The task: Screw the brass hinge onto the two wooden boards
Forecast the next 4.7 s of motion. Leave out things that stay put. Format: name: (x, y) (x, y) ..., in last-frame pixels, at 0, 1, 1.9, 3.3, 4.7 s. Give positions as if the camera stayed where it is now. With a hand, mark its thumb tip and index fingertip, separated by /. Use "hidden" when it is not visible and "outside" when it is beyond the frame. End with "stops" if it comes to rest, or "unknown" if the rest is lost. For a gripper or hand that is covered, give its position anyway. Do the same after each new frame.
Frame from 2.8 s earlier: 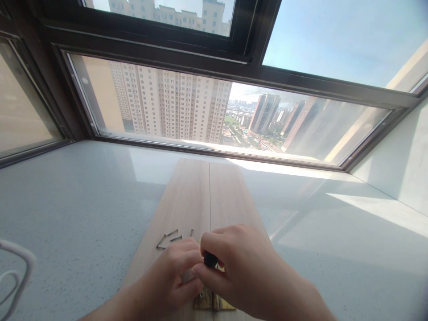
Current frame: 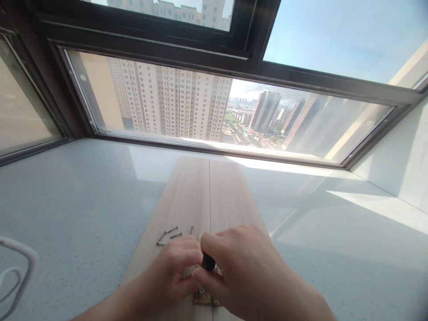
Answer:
stubby screwdriver with black handle: (208, 262) (206, 268) (204, 266) (205, 269) (205, 271)
right hand: (205, 271)/(221, 270) (205, 276)/(213, 277) (198, 278)/(213, 272) (195, 273)/(211, 272) (200, 280)/(208, 275)

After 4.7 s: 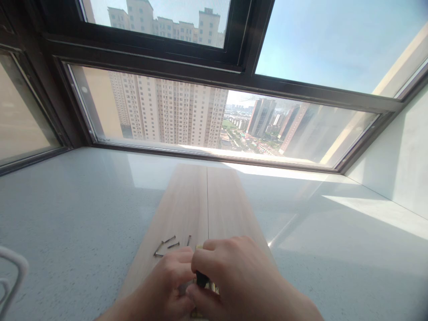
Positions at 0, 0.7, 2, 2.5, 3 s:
right hand: (197, 290)/(204, 285) (190, 302)/(199, 285) (193, 300)/(199, 286) (191, 301)/(194, 287) (197, 296)/(194, 286)

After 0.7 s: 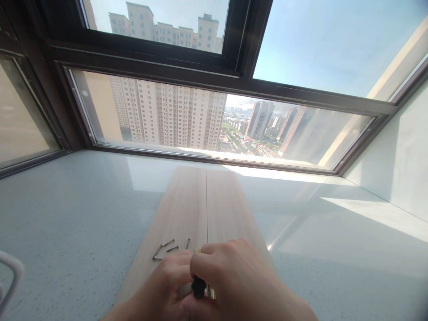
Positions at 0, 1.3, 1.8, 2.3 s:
right hand: (188, 306)/(197, 289) (191, 304)/(197, 290) (189, 305)/(192, 291) (196, 300)/(192, 290)

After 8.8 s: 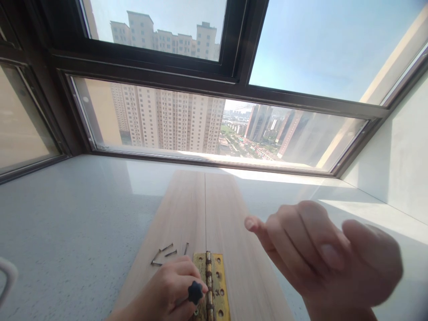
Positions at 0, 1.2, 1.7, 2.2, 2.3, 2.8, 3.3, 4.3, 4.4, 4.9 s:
stubby screwdriver with black handle: (195, 292) (198, 288) (196, 285) (195, 282) (197, 281) (198, 285) (197, 286) (219, 266) stops
right hand: (350, 235)/(342, 282) (190, 315)/(209, 290) (190, 302)/(199, 295) (191, 300)/(200, 290) (185, 300)/(203, 284) (184, 308)/(202, 291) (185, 306)/(201, 291) (210, 273)/(225, 279) (209, 274)/(225, 281) (210, 273)/(220, 279)

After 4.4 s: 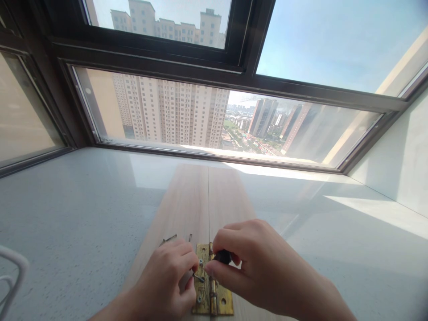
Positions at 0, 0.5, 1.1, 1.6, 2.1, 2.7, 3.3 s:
stubby screwdriver with black handle: (223, 258) (223, 257) (223, 257) (231, 246) (232, 242) (216, 257) (210, 263)
left hand: (185, 279)/(189, 278) (190, 275)/(191, 282) (191, 271)/(192, 279) (193, 274)/(196, 282) (202, 274)/(206, 281) (203, 276)/(199, 283) (205, 276)/(204, 284)
right hand: (214, 264)/(230, 272) (215, 263)/(225, 269) (216, 264)/(228, 271) (223, 249)/(232, 256) (224, 243)/(233, 252) (209, 267)/(221, 272) (205, 267)/(220, 274)

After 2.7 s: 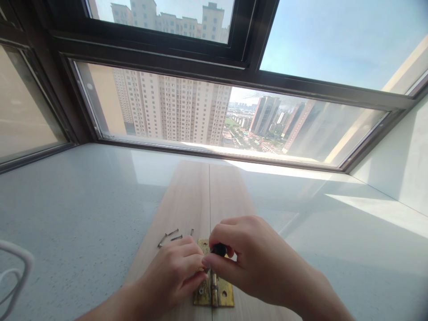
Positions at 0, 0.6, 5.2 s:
stubby screwdriver with black handle: (219, 251) (212, 256) (207, 256)
right hand: (211, 260)/(223, 265) (207, 260)/(222, 267) (211, 269)/(213, 270)

